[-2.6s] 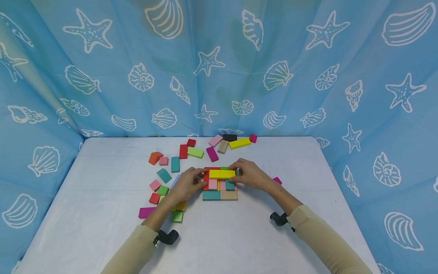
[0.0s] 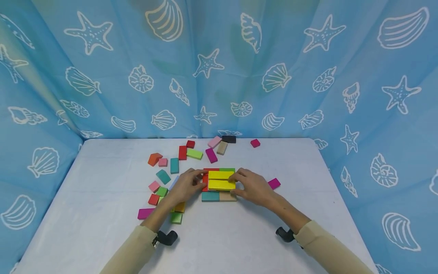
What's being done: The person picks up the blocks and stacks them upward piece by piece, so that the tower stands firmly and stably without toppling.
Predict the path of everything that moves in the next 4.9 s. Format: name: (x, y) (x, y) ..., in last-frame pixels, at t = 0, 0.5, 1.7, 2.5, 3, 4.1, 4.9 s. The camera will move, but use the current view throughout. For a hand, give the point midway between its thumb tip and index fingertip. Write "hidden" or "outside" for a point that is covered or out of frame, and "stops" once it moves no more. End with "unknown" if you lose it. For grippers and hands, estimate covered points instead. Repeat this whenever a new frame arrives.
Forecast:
teal block: (174, 165) (174, 165) (174, 165) (174, 165) (174, 165) (191, 161) (215, 175)
left hand: (211, 177) (212, 176) (212, 177) (211, 177) (194, 162) (197, 158) (220, 170)

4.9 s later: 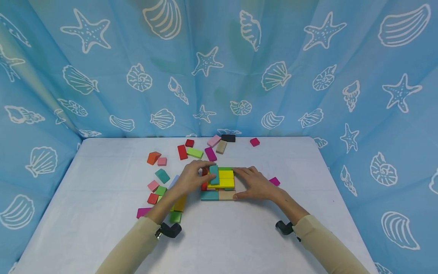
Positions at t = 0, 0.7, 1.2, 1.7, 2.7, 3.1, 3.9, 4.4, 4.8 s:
orange-yellow block: (180, 203) (180, 203) (180, 203) (180, 203) (185, 192) (188, 190) (197, 170) (226, 173) (228, 175)
left hand: (219, 169) (218, 170) (214, 168) (194, 185) (195, 188) (198, 185) (205, 165) (233, 169) (235, 170)

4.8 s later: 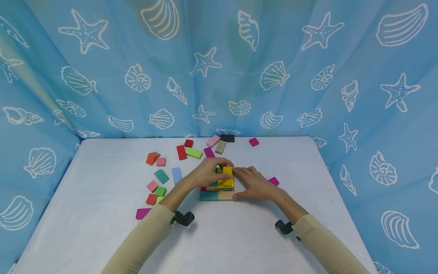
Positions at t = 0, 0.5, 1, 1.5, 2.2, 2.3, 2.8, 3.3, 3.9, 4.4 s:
light blue block: (177, 175) (177, 175) (177, 175) (177, 175) (177, 175) (177, 175) (177, 177) (183, 177) (216, 169) (219, 172)
left hand: (234, 170) (232, 171) (231, 172) (231, 172) (221, 163) (214, 162) (185, 172) (188, 175) (218, 169) (221, 171)

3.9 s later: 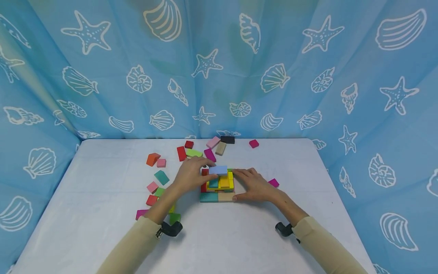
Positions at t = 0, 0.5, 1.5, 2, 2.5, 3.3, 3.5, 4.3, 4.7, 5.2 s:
light green block: (194, 153) (194, 153) (194, 153) (194, 153) (194, 153) (194, 153) (194, 153) (198, 158) (214, 167) (220, 183)
left hand: (219, 170) (221, 172) (221, 172) (220, 167) (219, 170) (219, 171) (214, 163) (202, 158) (217, 167) (223, 182)

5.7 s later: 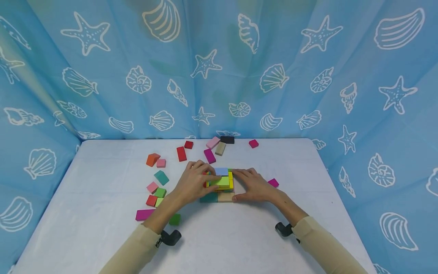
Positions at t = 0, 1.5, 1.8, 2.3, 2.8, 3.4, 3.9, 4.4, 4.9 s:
magenta block: (209, 156) (209, 156) (210, 158) (210, 158) (209, 159) (211, 155) (220, 171) stops
left hand: (223, 182) (222, 173) (215, 158) (214, 158) (210, 158) (211, 157) (219, 170) stops

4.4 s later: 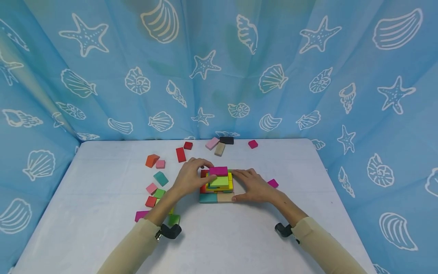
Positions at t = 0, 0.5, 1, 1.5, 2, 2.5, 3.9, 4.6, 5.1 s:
red rectangular block: (181, 155) (181, 155) (181, 155) (181, 155) (181, 154) (184, 153) (219, 180) stops
left hand: (218, 171) (218, 171) (218, 171) (198, 155) (187, 153) (190, 155) (221, 184) (221, 183) (220, 175)

